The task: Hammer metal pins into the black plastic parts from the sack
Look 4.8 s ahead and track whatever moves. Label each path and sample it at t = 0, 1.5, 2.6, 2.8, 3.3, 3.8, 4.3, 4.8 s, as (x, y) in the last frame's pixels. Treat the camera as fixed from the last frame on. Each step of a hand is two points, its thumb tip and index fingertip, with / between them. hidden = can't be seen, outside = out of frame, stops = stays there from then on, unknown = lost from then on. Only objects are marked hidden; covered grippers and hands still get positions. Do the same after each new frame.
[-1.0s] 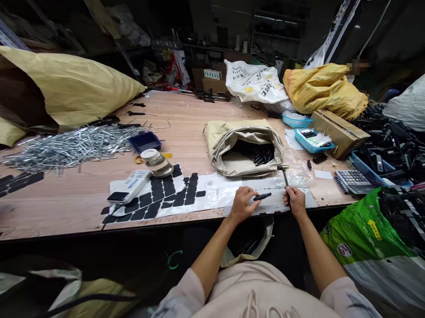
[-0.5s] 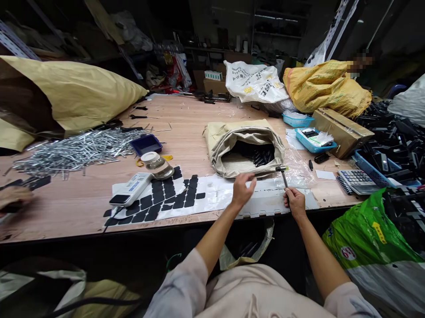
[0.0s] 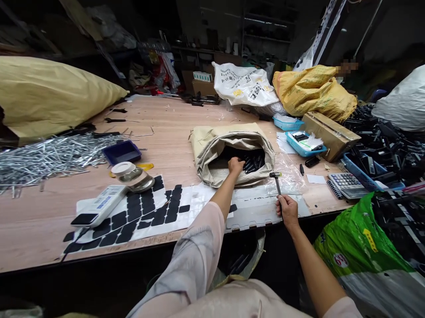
small hammer: (278, 188) (269, 197) (275, 191) (276, 189) (276, 189) (276, 190) (268, 197) (262, 198)
black plastic part: hidden hidden hidden hidden (238, 164) (246, 195) stops
left hand: (244, 162)/(242, 161) (250, 197)/(250, 193) (247, 200)/(247, 198) (239, 168)/(240, 165) (239, 167)/(239, 164) (246, 197)/(247, 192) stops
right hand: (278, 195)/(277, 198) (272, 204)/(271, 202) (277, 197)/(276, 199) (278, 196)/(277, 199) (278, 195)/(277, 199) (277, 196)/(276, 198) (273, 206)/(271, 203) (267, 205)/(266, 203)

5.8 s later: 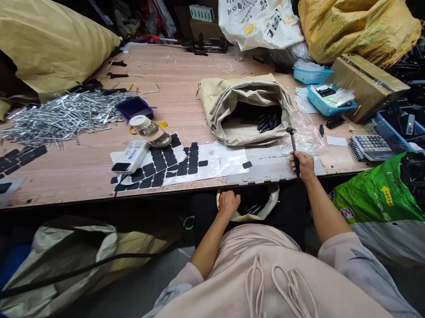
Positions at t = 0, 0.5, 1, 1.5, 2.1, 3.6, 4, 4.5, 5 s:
small hammer: (294, 148) (292, 147) (292, 147) (291, 147) (279, 154) (288, 148) (285, 148) (286, 148) (283, 152)
black plastic part: hidden hidden (262, 126) (265, 147) (261, 153) hidden hidden hidden hidden
black plastic part: hidden hidden hidden hidden hidden hidden hidden (253, 120) (262, 154)
left hand: (239, 194)/(237, 193) (264, 162)/(265, 159) (258, 126)/(257, 128) (260, 145)/(261, 145) (261, 155)/(262, 151) (253, 204)/(257, 196) (260, 135)/(261, 136) (254, 128)/(254, 125) (261, 155)/(261, 151)
right hand: (294, 151)/(292, 154) (292, 151)/(290, 155) (293, 151)/(290, 155) (291, 152)/(288, 155) (283, 161)/(281, 159) (289, 153)/(286, 155) (286, 154)/(285, 157) stops

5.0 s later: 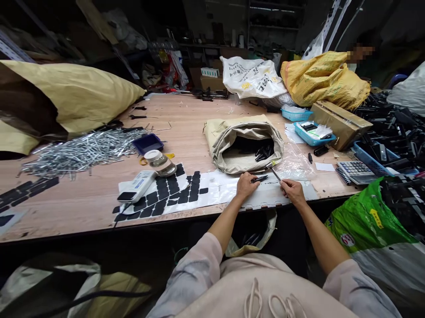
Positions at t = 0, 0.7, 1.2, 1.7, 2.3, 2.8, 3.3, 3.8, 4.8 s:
black plastic part: (259, 179) (256, 178) (258, 213) hidden hidden hidden hidden hidden hidden
black plastic part: hidden hidden hidden hidden (247, 152) (257, 179) (257, 178) (257, 179) hidden
left hand: (258, 181)/(258, 177) (258, 181)/(258, 178) (258, 212)/(258, 207) (251, 169)/(253, 167) (248, 157)/(248, 154) (259, 180)/(258, 177) (259, 180)/(259, 177) (259, 179)/(258, 176) (258, 159)/(260, 160)

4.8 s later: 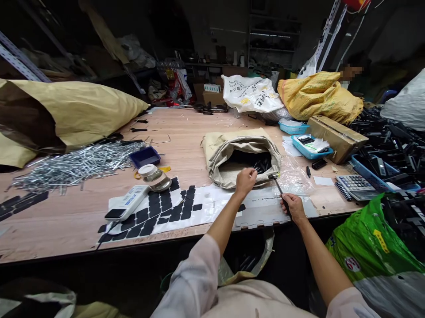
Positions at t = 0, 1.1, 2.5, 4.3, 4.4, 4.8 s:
black plastic part: hidden (257, 195) (256, 245) hidden hidden hidden
left hand: (256, 174)/(258, 175) (256, 197)/(257, 193) (253, 246)/(256, 239) unknown

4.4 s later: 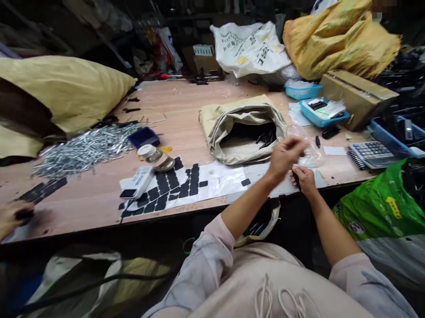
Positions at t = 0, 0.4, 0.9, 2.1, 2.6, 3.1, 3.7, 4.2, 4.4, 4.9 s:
small hammer: hidden (289, 160) (290, 161) (270, 171) (289, 162) (289, 162) (289, 160) (290, 160) (289, 162) (277, 167)
black plastic part: hidden hidden (261, 156) (254, 170) (257, 183) hidden hidden hidden hidden hidden
black plastic part: hidden hidden hidden hidden hidden hidden (265, 138) (265, 159) (259, 170) (258, 170)
left hand: (305, 141)/(300, 147) (265, 139)/(264, 142) (261, 158)/(261, 155) (257, 172)/(257, 169) (257, 187)/(258, 181) (269, 192)/(271, 190) (267, 145)/(265, 145) (258, 161)/(260, 159) (258, 172)/(259, 170) (257, 172)/(260, 167)

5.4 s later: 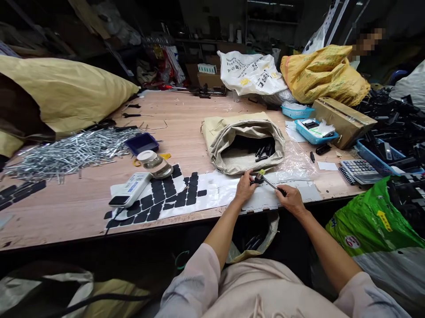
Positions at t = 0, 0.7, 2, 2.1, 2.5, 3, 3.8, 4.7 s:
small hammer: (270, 183) (288, 175) (286, 173) (286, 174) (286, 177) (277, 181) (282, 177) (285, 175)
black plastic part: (256, 179) (262, 221) hidden hidden hidden hidden hidden hidden
left hand: (256, 184)/(255, 171) (259, 225)/(267, 219) (255, 186)/(258, 183) (255, 189)/(257, 185) (257, 186)/(258, 181) (258, 185)/(257, 182) (258, 185)/(257, 182) (263, 164)/(264, 163)
right hand: (278, 190)/(276, 188) (289, 181)/(287, 184) (288, 181)/(287, 185) (288, 180)/(287, 186) (287, 184)/(286, 187) (281, 190)/(279, 191) (284, 183)/(283, 185) (287, 178)/(287, 186)

